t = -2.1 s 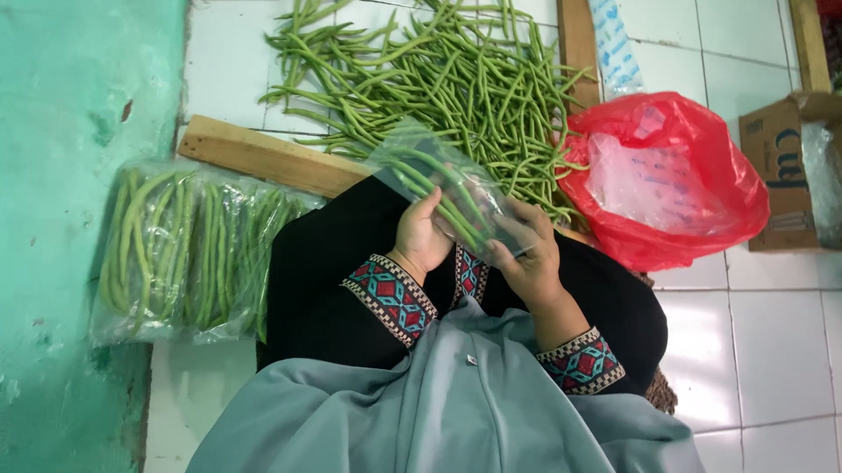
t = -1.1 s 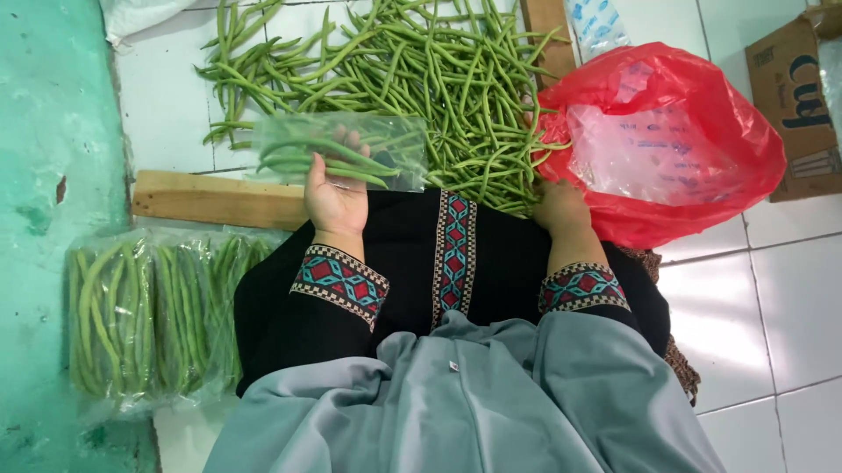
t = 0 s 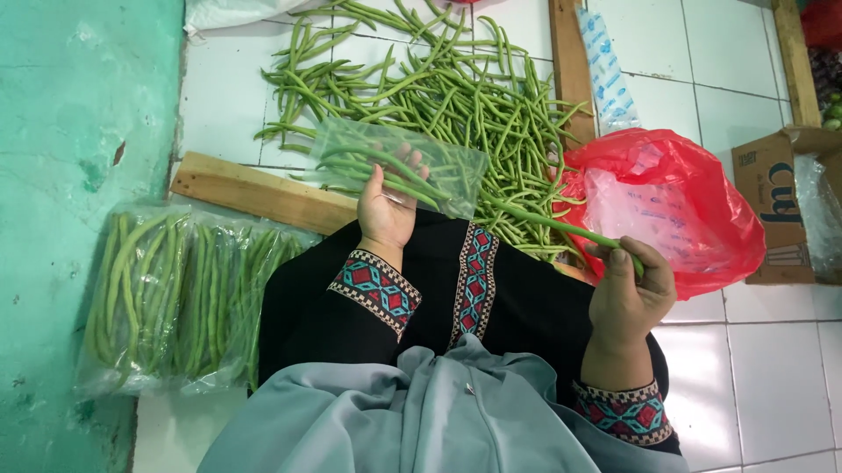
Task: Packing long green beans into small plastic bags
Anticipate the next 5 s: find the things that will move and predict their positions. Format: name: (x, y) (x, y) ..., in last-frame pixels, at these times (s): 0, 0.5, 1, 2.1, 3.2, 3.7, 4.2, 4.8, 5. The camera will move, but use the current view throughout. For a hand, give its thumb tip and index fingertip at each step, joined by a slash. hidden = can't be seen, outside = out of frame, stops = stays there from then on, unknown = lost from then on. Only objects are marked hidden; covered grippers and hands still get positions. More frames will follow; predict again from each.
small clear plastic bag of green beans: (399, 167) (401, 168) (436, 195) (405, 171) (375, 152) (377, 152) (370, 156) (399, 163) (402, 163)
long green bean: (563, 227) (571, 233) (479, 196) hidden hidden hidden hidden hidden hidden
long green bean: hidden hidden hidden hidden hidden (535, 157) (538, 201) (471, 182) (448, 165)
left hand: (375, 161)/(393, 147) (375, 166)/(382, 146) (422, 187)/(434, 174) (383, 165)/(398, 150) (347, 151)/(356, 130) (347, 151)/(362, 132) (346, 157)/(348, 136) (377, 160)/(393, 149) (383, 160)/(398, 151)
right hand: (619, 251)/(629, 241) (633, 259)/(637, 250) (531, 226)/(550, 227) (536, 236)/(540, 227) (465, 207)/(464, 199) (589, 210)/(598, 207) (621, 257)/(626, 255) (529, 229)/(542, 223) (504, 215)/(519, 211)

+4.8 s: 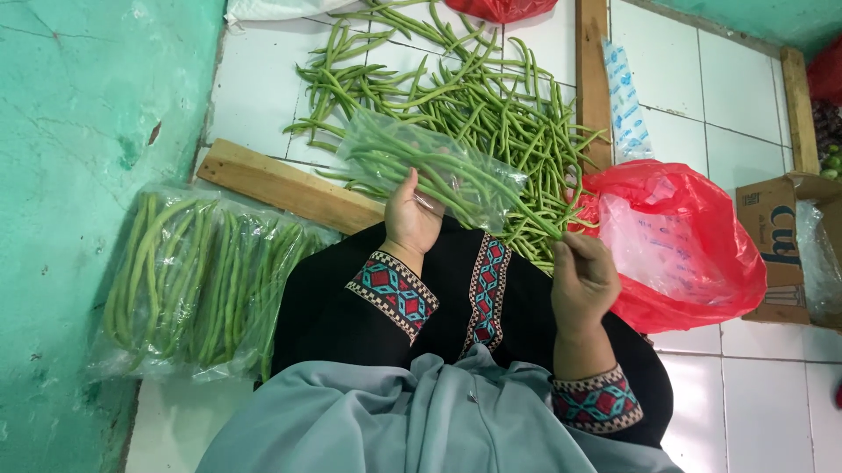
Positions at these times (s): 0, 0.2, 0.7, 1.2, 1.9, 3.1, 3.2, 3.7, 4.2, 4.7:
small clear plastic bag of green beans: (432, 168) (435, 168) (443, 173) (403, 156) (410, 153) (419, 186) (425, 192) (475, 242) (469, 248) (495, 258)
long green bean: (503, 193) (481, 174) (462, 165) hidden hidden hidden hidden hidden hidden hidden
long green bean: hidden hidden hidden hidden hidden (587, 246) (577, 256) (551, 279) (551, 290) (598, 315)
left hand: (410, 163)/(426, 153) (417, 164)/(433, 156) (432, 180)/(443, 172) (384, 154)/(396, 143) (389, 153)/(400, 139) (395, 186)/(410, 171) (401, 193)/(417, 175) (458, 237)/(475, 224) (451, 239)/(470, 225) (477, 257)/(502, 240)
right hand: (557, 244)/(570, 238) (532, 227)/(547, 225) (512, 208)/(516, 201) (523, 218)/(524, 212) (481, 236)/(490, 233) (597, 296)/(600, 275) (597, 306)/(600, 287) (578, 323)/(582, 302) (578, 345)/(581, 324) (663, 375)/(676, 377)

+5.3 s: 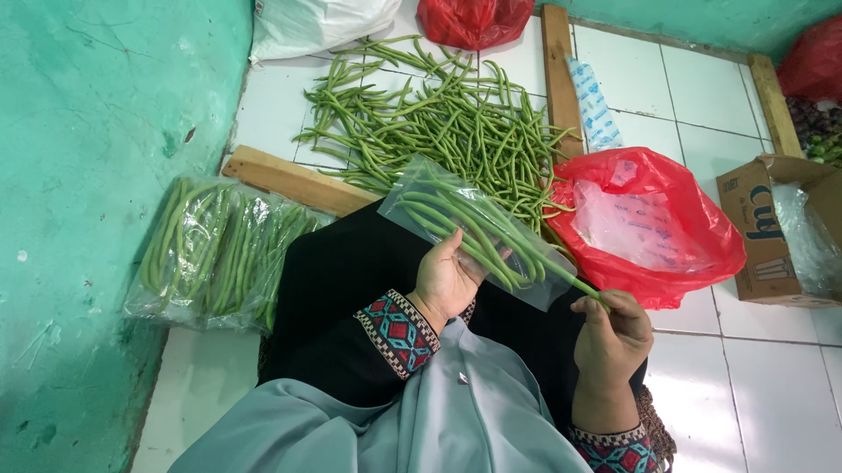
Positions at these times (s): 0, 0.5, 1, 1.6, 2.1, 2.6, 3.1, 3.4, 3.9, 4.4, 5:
small clear plastic bag of green beans: (476, 233) (485, 239) (486, 247) (488, 245) (418, 188) (378, 161) (391, 158) (394, 153) (376, 163) (383, 174) (404, 191)
long green bean: (542, 259) (533, 255) (520, 254) hidden hidden hidden hidden hidden hidden hidden hidden
long green bean: hidden hidden hidden hidden hidden hidden hidden hidden hidden (505, 193) (566, 236)
left hand: (461, 229)/(483, 221) (466, 229)/(493, 226) (472, 234)/(495, 234) (474, 236)/(494, 234) (404, 186)/(419, 177) (362, 161)/(375, 152) (377, 160)/(388, 151) (382, 158)/(392, 149) (363, 172)/(372, 164) (371, 177)/(381, 175) (388, 188)/(400, 177)
right hand: (591, 304)/(605, 298) (589, 306)/(607, 300) (565, 298)/(583, 291) (556, 287)/(568, 275) (535, 252)/(540, 245) (482, 226)/(483, 218) (449, 187)/(450, 186) (451, 202)/(456, 195) (473, 207)/(471, 202) (551, 209)/(555, 203) (625, 262)/(623, 255)

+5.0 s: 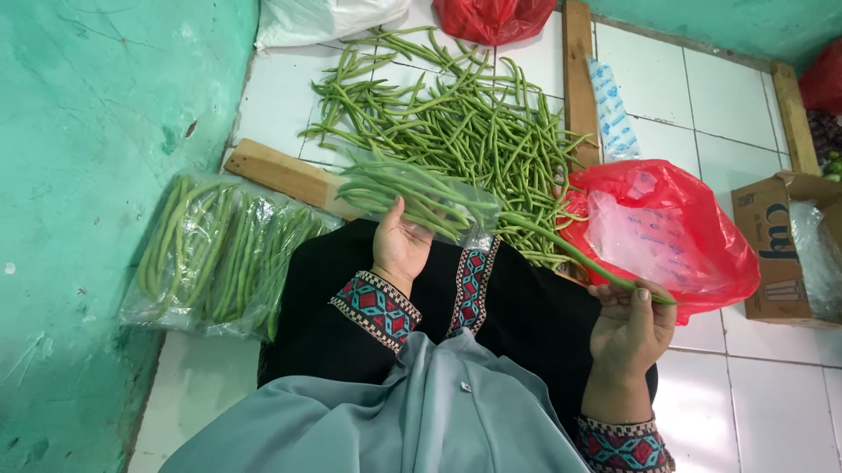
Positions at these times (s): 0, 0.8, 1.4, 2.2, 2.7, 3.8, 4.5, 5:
small clear plastic bag of green beans: (416, 201) (449, 218) (451, 225) (466, 236) (464, 236) (484, 250) stops
long green bean: (584, 259) (547, 260) (518, 259) (514, 255) (514, 256) hidden hidden hidden
left hand: (400, 197)/(413, 186) (439, 219)/(451, 211) (443, 224)/(455, 217) (462, 235)/(471, 229) (456, 232)/(466, 227) (481, 253)/(484, 245) (475, 261)/(473, 254) (485, 260)/(480, 254)
right hand: (645, 292)/(644, 284) (597, 291)/(596, 280) (561, 297)/(567, 285) (552, 290)/(560, 285) (557, 293)/(562, 286) (540, 283)/(549, 276) stops

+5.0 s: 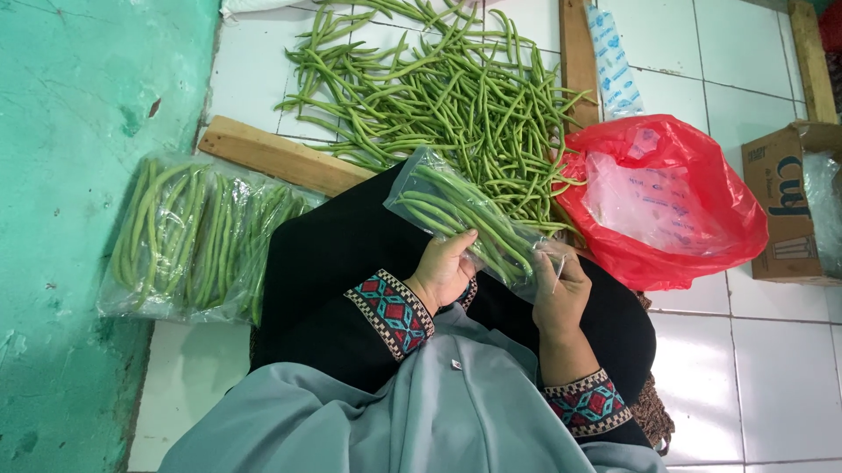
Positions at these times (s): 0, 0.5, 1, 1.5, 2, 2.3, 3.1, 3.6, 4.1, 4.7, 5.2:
small clear plastic bag of green beans: (474, 222) (480, 233) (533, 279) (502, 263) (497, 264) (506, 267) (511, 267) (506, 270) (497, 275) (511, 286) (503, 295)
left hand: (475, 233)/(470, 226) (472, 231)/(476, 229) (484, 283)/(485, 233) (488, 288)/(491, 271) (487, 280)/(489, 269) (486, 282)/(492, 271) (498, 294)/(498, 272) (493, 293)/(491, 276) (494, 274)/(496, 269) (508, 295)/(509, 278) (503, 299)/(508, 280)
right hand: (536, 252)/(541, 252) (554, 249)/(557, 240) (564, 259)/(555, 255) (600, 242)/(585, 222) (499, 277)/(505, 279) (509, 278)/(514, 283) (501, 284)/(509, 280) (502, 282)/(507, 280) (504, 282)/(508, 284) (528, 269)/(533, 268) (502, 310)/(514, 282)

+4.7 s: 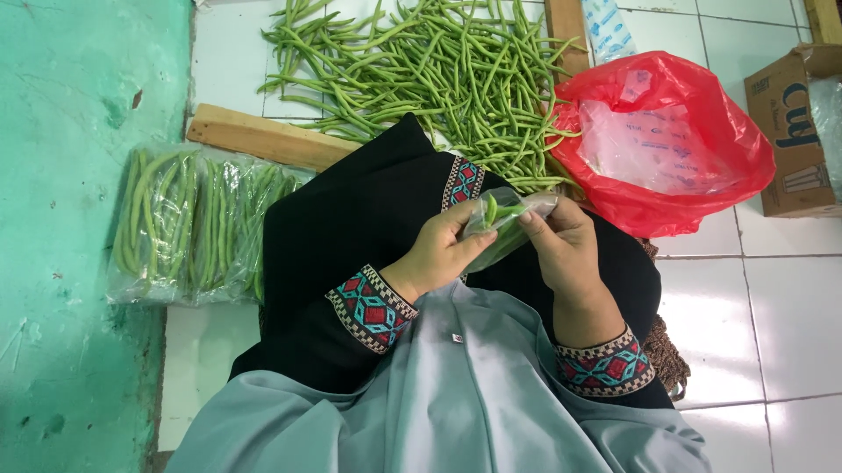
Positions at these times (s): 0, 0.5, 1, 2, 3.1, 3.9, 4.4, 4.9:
small clear plastic bag of green beans: (501, 227) (492, 234) (483, 242) (481, 244) (493, 215) (490, 216) (489, 222) (478, 238)
left hand: (498, 235)/(498, 219) (495, 241)/(498, 222) (495, 246)/(502, 229) (492, 237)/(499, 231) (478, 238)/(479, 213) (477, 228)/(474, 215) (475, 234)/(475, 218) (473, 222)/(476, 212)
right hand: (518, 209)/(523, 208) (489, 245)/(500, 217) (484, 233)/(479, 231) (495, 233)/(505, 233) (513, 211)/(514, 208) (495, 227)/(501, 221) (497, 219)/(501, 220) (490, 229)/(490, 219)

